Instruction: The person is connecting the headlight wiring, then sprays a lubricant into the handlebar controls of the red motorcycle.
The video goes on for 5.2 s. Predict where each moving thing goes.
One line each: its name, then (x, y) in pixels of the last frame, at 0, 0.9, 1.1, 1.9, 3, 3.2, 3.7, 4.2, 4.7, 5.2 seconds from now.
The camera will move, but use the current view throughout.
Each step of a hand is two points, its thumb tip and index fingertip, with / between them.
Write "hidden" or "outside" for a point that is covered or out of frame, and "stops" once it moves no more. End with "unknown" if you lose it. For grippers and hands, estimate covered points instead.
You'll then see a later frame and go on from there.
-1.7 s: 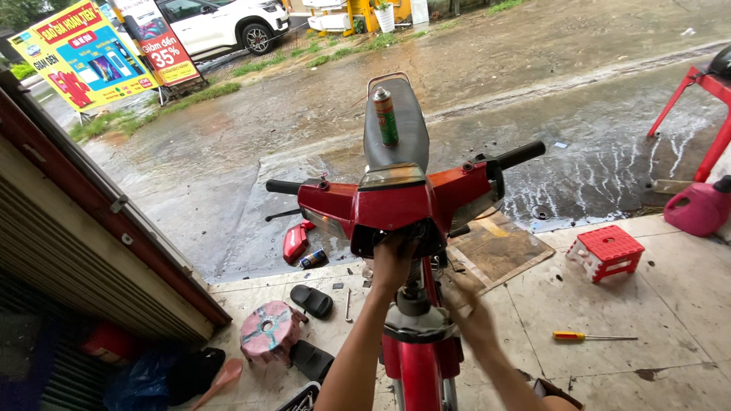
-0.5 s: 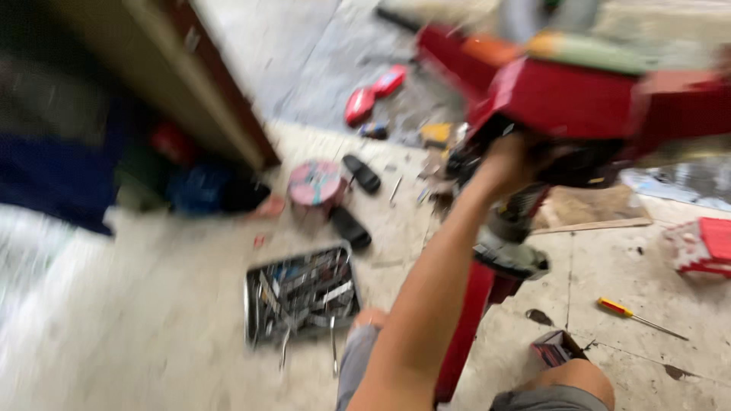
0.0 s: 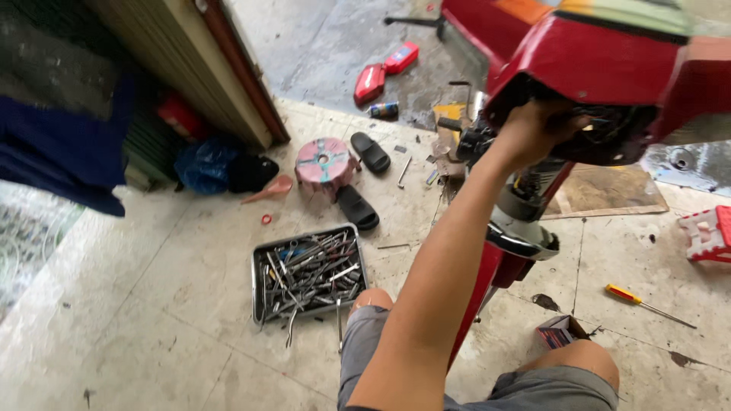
motorcycle headlight unit: (521, 232) (521, 232) (521, 232) (521, 232) (564, 258) (545, 252) (530, 236) stops
left hand: (603, 116)/(595, 114) (614, 113)/(601, 106) (614, 122)/(603, 112) (573, 176)/(573, 170) (569, 280)/(554, 255) (544, 260)/(523, 239) (498, 200)/(489, 207) stops

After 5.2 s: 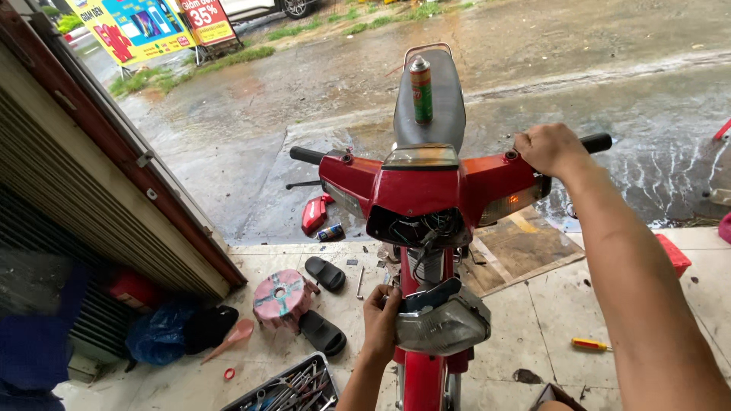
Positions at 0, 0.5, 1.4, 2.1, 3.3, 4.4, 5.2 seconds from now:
right hand: (511, 138)/(529, 158) (513, 139)/(532, 168) (510, 139)/(532, 169) (514, 139)/(529, 172) (512, 135)/(526, 170) (513, 135)/(518, 147) (514, 134)/(516, 141)

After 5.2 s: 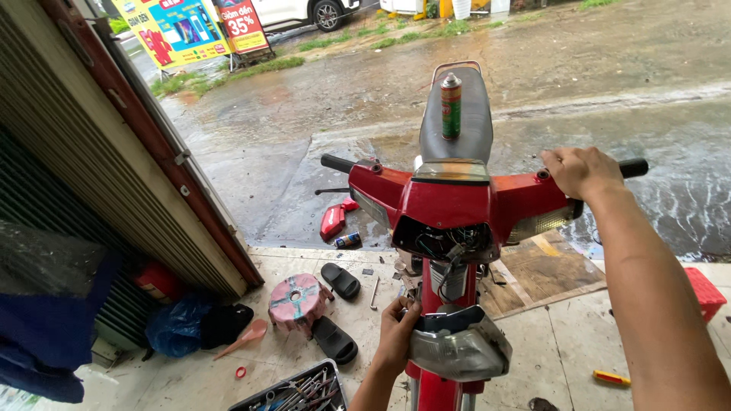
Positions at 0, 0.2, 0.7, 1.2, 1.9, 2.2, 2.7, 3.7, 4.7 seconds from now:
motorcycle headlight unit: (458, 345) (453, 344) (444, 343) (436, 342) (460, 320) (451, 325) (446, 322) (447, 328) (453, 327)
left hand: (420, 308)/(414, 319) (414, 306)/(410, 318) (406, 302)/(400, 311) (398, 300)/(394, 309) (439, 275)/(430, 282) (405, 182)/(389, 173) (379, 164)/(370, 168) (378, 160)/(366, 167) (378, 157)/(369, 170)
right hand: (545, 152)/(547, 160) (543, 153)/(547, 161) (544, 154)/(544, 157) (543, 151)/(542, 151) (499, 332)/(504, 312) (499, 335)/(495, 321) (492, 338)/(492, 326) (489, 350)/(491, 336) (475, 360)/(493, 328)

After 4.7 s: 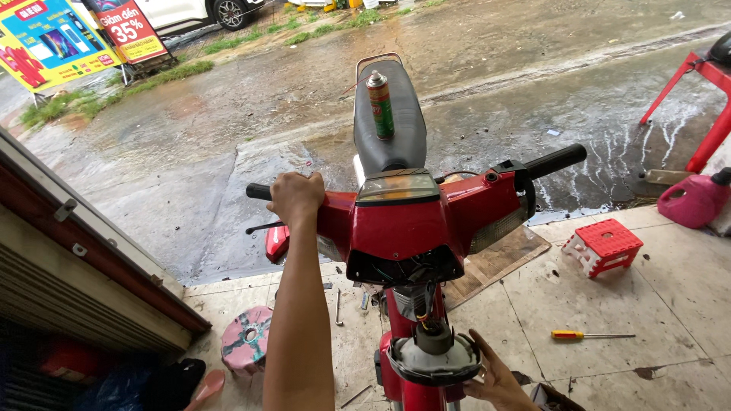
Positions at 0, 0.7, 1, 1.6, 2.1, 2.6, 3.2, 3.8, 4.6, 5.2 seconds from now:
motorcycle headlight unit: (434, 355) (483, 332) stops
right hand: (462, 382)/(470, 336) (484, 161)/(504, 165) (486, 165)/(505, 155) (493, 168)/(515, 158) (495, 165)/(515, 160) (495, 163)/(516, 159) (499, 160)/(513, 168) (496, 158)/(506, 171) (520, 332)/(507, 337) (424, 319)/(439, 279)

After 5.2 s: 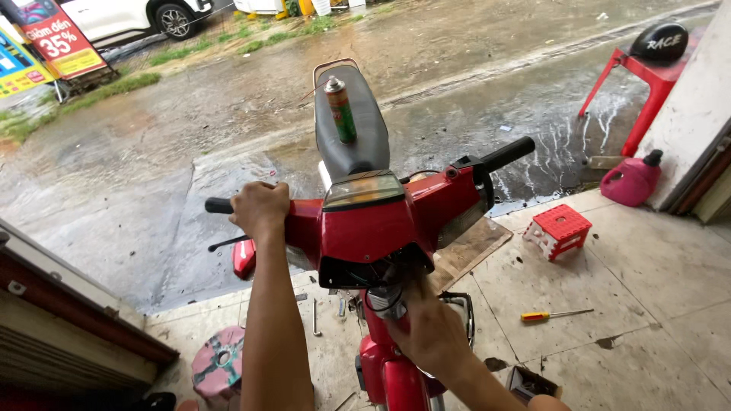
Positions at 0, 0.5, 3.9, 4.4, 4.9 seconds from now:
right hand: (397, 318)/(408, 277) (409, 313)/(413, 297) unknown

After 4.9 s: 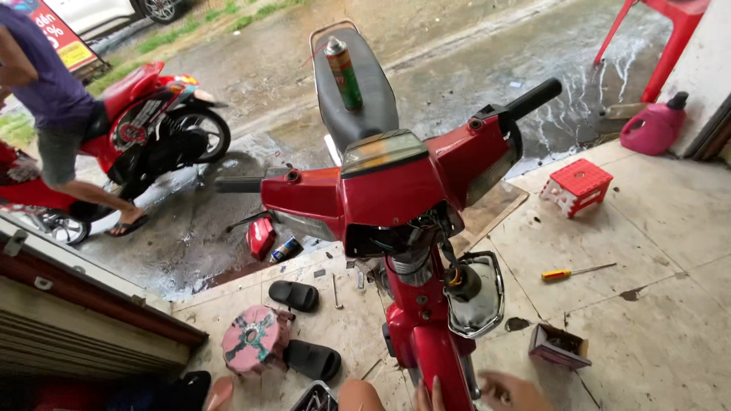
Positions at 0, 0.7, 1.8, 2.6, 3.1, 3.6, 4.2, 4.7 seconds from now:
motorcycle headlight unit: (474, 293) (471, 305) (441, 349) (413, 314) (397, 293) (415, 331) (442, 360) (432, 357)
left hand: (431, 386)/(433, 369) (447, 317)/(446, 297) (309, 179)/(298, 164) unknown
right hand: (487, 398)/(478, 380) (462, 281)/(466, 254) (444, 301)/(432, 286) (459, 208)/(462, 191) (485, 123)/(483, 116) (506, 164)/(516, 144) (436, 327)/(427, 324) (428, 327)/(426, 323)

